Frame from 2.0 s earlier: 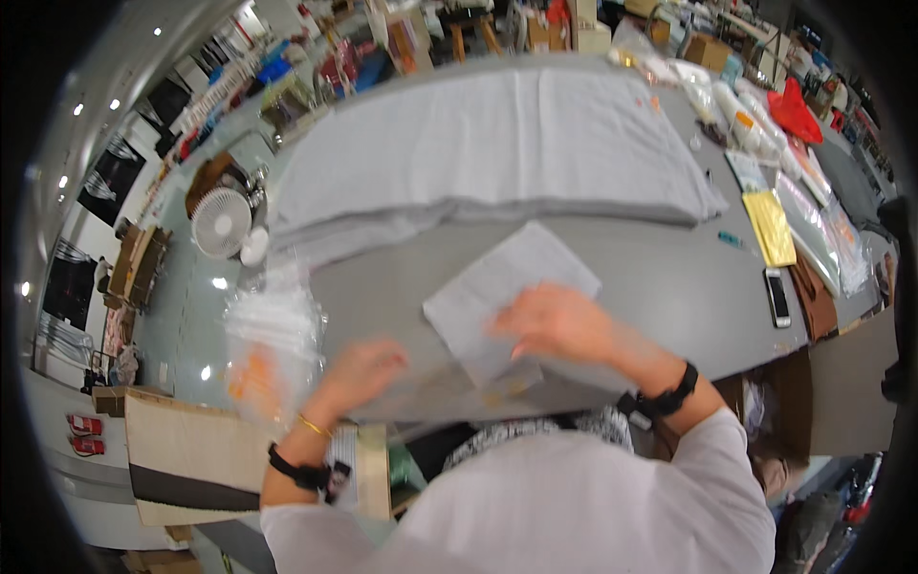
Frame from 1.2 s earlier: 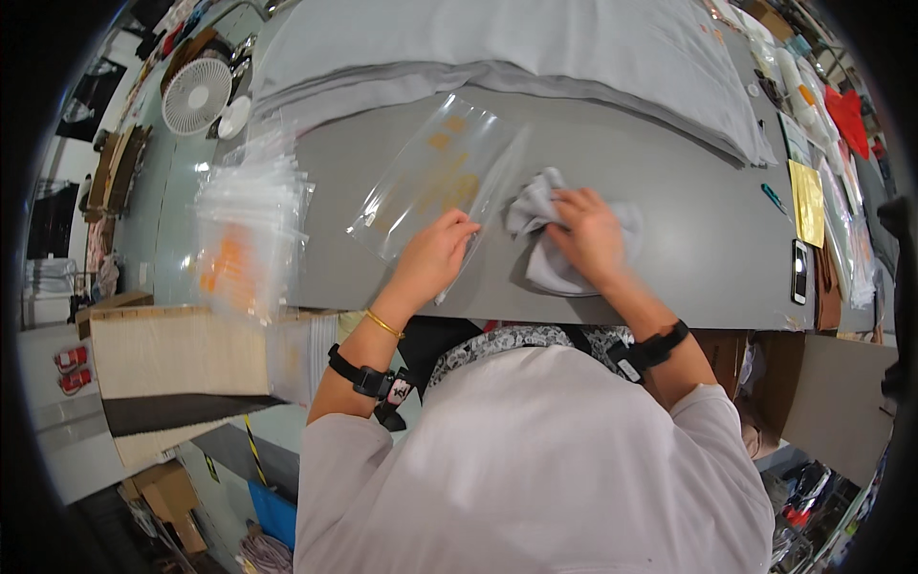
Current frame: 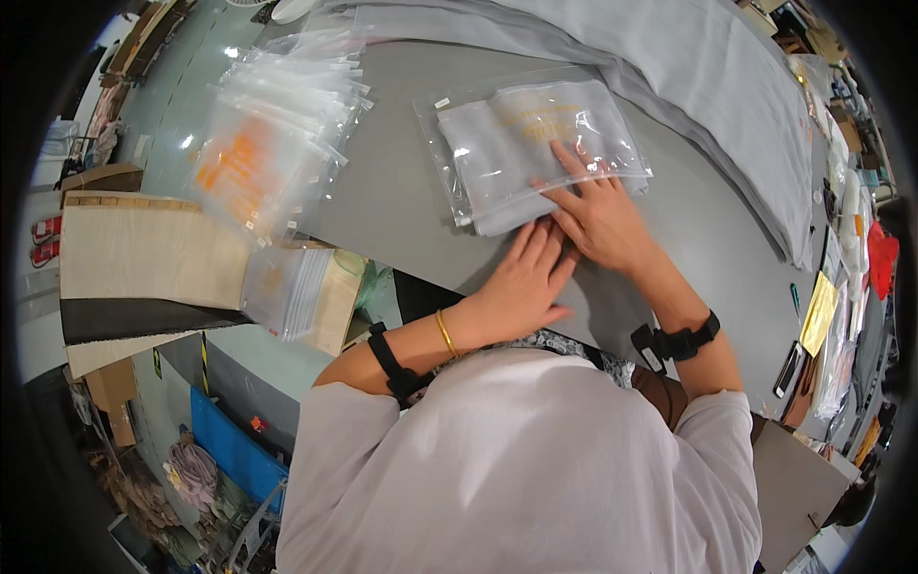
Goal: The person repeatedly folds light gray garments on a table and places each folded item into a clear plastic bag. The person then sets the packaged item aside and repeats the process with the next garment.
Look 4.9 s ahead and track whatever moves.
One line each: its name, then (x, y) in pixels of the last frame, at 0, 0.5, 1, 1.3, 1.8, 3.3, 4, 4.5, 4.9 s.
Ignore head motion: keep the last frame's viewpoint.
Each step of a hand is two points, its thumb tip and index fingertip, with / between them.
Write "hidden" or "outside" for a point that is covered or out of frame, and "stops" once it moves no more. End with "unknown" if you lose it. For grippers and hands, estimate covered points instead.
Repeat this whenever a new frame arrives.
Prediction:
light gray garment: (534, 151) (527, 155) (523, 154) (529, 146) (500, 152) (279, 296) stops
clear plastic bag with gold logo: (531, 143) (529, 154) (523, 153) (526, 144) (502, 152) (279, 296) stops
light gray garment: (660, 43) (660, 43) (660, 43) (660, 43) (660, 43) (660, 43) (802, 101) (799, 112) (732, 66)
left hand: (568, 313)/(574, 250) (547, 310)/(561, 254) (447, 245)/(457, 237) (446, 240)/(455, 231) (482, 250)/(488, 224) (227, 294)/(231, 287) (652, 34)/(649, 78) (631, 55)/(638, 89) (638, 12)/(642, 38)
right hand: (556, 212)/(538, 178) (520, 230)/(502, 187) (525, 274)/(515, 231) (469, 251)/(470, 243) (651, 189)/(644, 174) (744, 207)/(749, 205) (802, 174)/(791, 181) (784, 191)/(774, 202) (736, 159)/(746, 151)

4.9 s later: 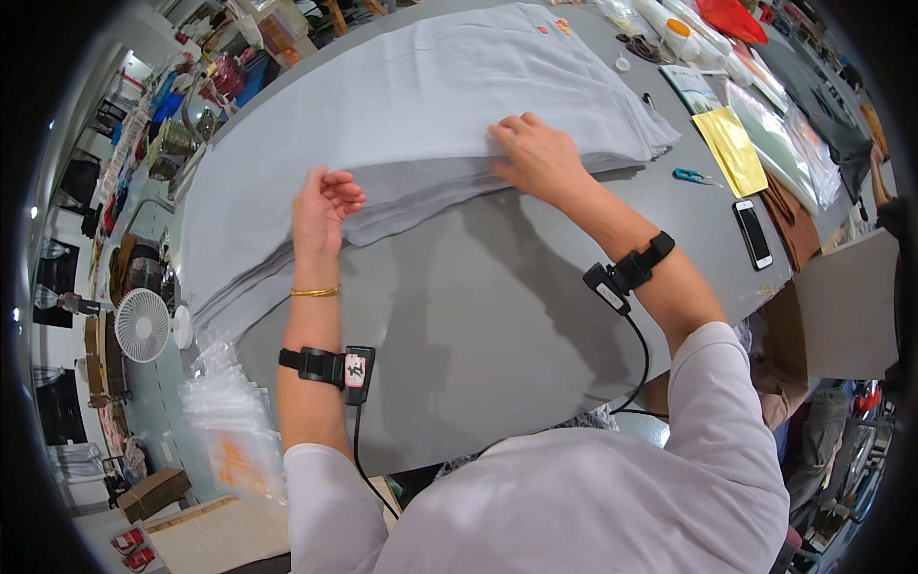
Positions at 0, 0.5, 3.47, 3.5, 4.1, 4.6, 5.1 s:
light gray garment: (409, 108) (416, 136) (445, 382) (445, 372) (438, 308) (430, 343) (430, 321)
left hand: (320, 169)/(345, 179) (242, 236)/(253, 225) (303, 514)/(301, 512) (310, 510)/(307, 507) (296, 369)/(281, 350) (267, 421)/(273, 426) (347, 373)/(322, 343)
right hand: (506, 158)/(509, 139) (736, 211)/(719, 172) (663, 419)/(654, 411) (655, 415)/(645, 407) (576, 261)/(580, 231) (629, 275)/(631, 277) (569, 263)/(585, 244)

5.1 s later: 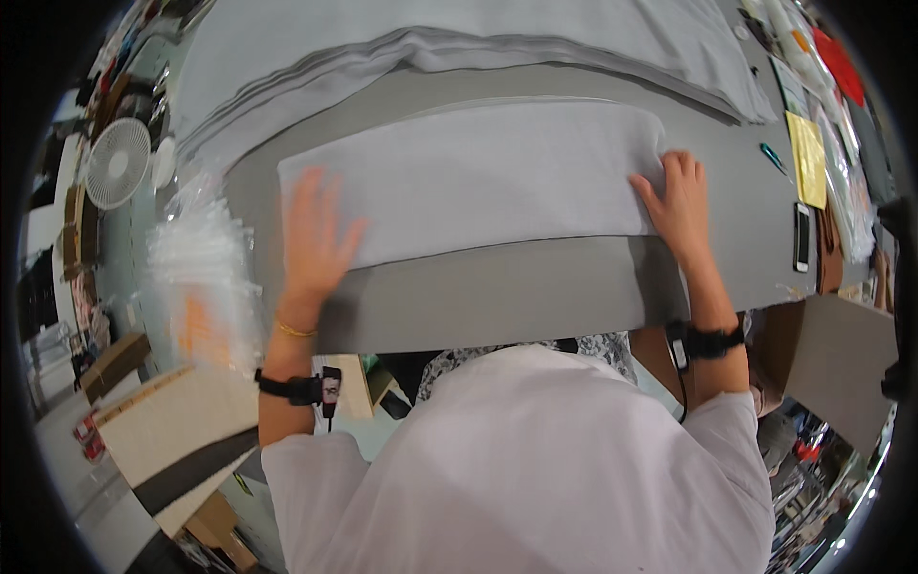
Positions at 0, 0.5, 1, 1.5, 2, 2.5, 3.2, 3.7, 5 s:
light gray garment: (480, 179) (483, 205) (472, 203) (479, 190) (491, 183) (494, 213) (470, 166) (470, 166) (470, 191)
clear plastic bag with gold logo: hidden hidden hidden hidden hidden (205, 341) (211, 295) (369, 289) (316, 190)
left hand: (358, 221)/(337, 178) (378, 222)/(384, 205) (424, 235)/(399, 185) (456, 272)/(440, 227) (474, 266)/(456, 200) (498, 308)/(482, 250) (192, 256)/(193, 253) (375, 296)/(380, 285) (413, 222)/(384, 190)
right hand: (643, 173)/(663, 162) (524, 177)/(534, 125) (528, 224)/(533, 160) (606, 198)/(588, 148) (609, 185)/(583, 150) (525, 190)/(516, 140) (476, 169)/(470, 115) (403, 303)/(374, 286) (440, 208)/(429, 151)

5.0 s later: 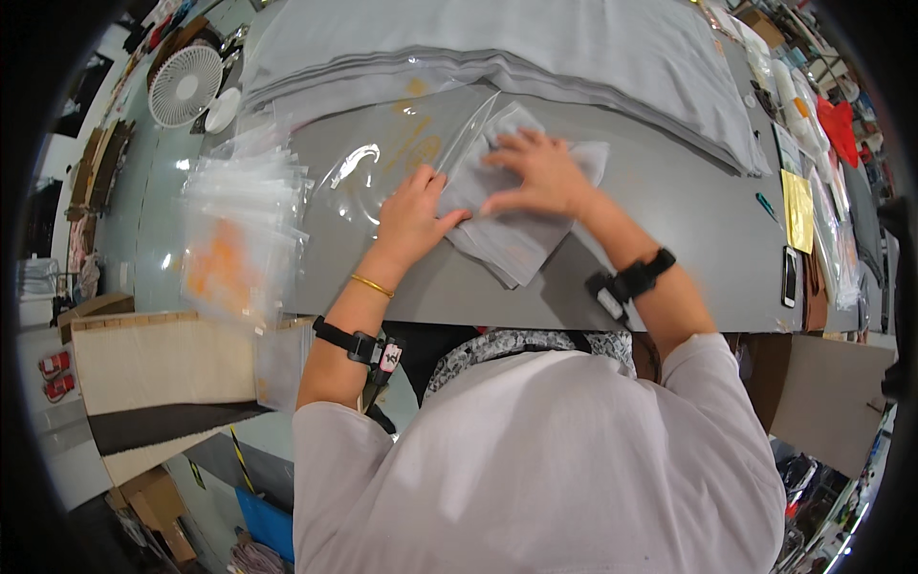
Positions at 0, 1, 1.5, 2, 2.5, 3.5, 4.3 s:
light gray garment: (519, 198) (502, 197) (476, 191) (451, 189) (455, 198) (438, 194) (443, 202)
clear plastic bag with gold logo: (394, 158) (473, 171) (455, 177) (450, 186) (452, 199) (438, 197) (430, 209)
left hand: (463, 216)/(443, 183) (486, 242)/(510, 211) (535, 291)/(515, 239) (513, 314)/(506, 256) (418, 213)/(425, 172) (428, 296)/(432, 270) (430, 315)/(423, 302)
right hand: (490, 208)/(488, 159) (478, 228)/(462, 185) (511, 231)/(473, 211) (479, 215)/(439, 199) (463, 262)/(433, 240) (502, 210)/(494, 157) (566, 180)/(561, 175)

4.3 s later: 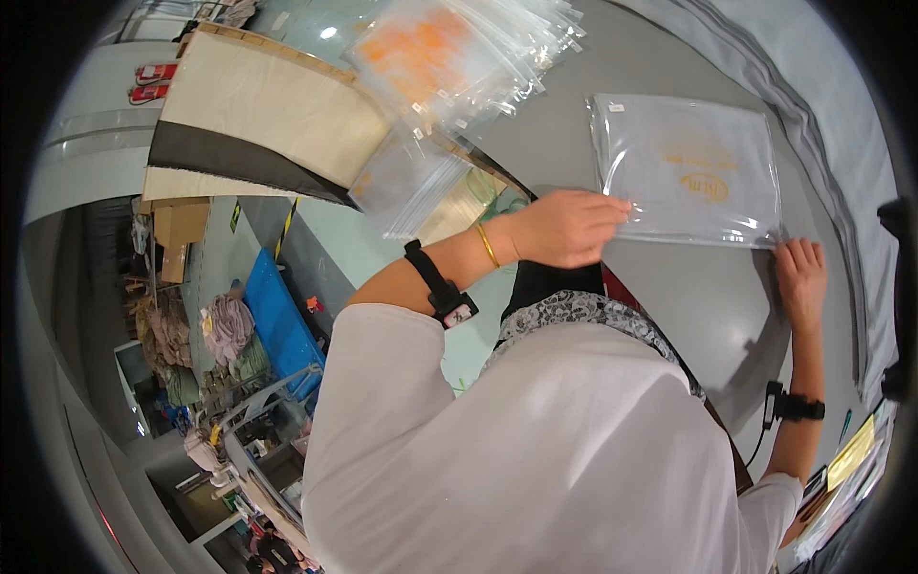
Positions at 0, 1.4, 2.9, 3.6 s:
light gray garment: (688, 169) (408, 175) hidden hidden
clear plastic bag with gold logo: (688, 169) (408, 175) hidden hidden
light gray garment: (832, 100) (832, 100) (852, 231) (791, 180)
left hand: (599, 245)/(605, 230) (379, 166)/(364, 163) (653, 15)/(674, 24) (743, 18)/(742, 14)
right hand: (779, 250)/(781, 244) (835, 296)/(839, 298) (733, 513)/(749, 504) (864, 263)/(870, 245)

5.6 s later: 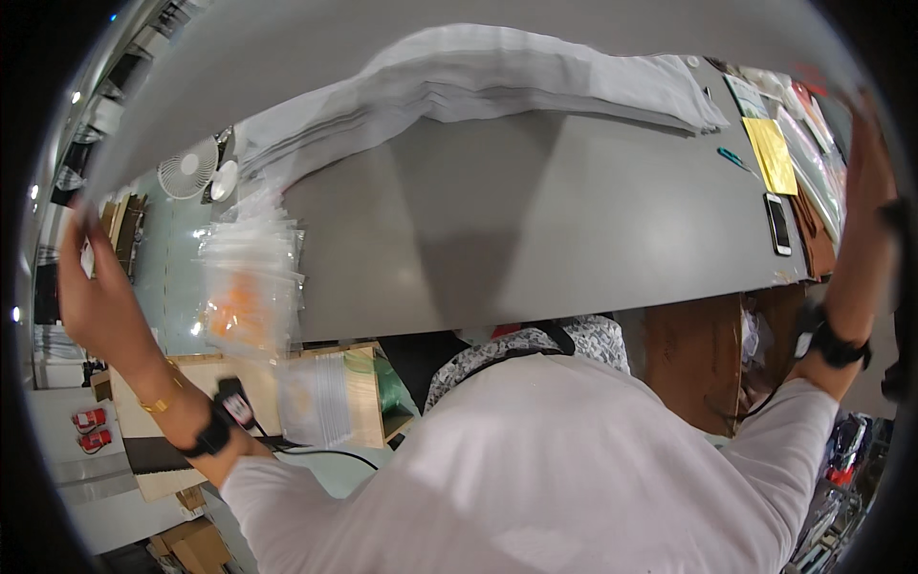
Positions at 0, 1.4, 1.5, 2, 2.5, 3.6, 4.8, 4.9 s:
light gray garment: (430, 17) (501, 229) (494, 219) (491, 206) (490, 219) (478, 213) (509, 215) (505, 216)
left hand: (90, 220)/(79, 204) (311, 339)/(314, 319) (291, 305)/(290, 290) (362, 220)/(351, 187) (395, 227)/(404, 222) (438, 250)/(432, 210) (454, 274)/(461, 245) (455, 278)/(463, 250)

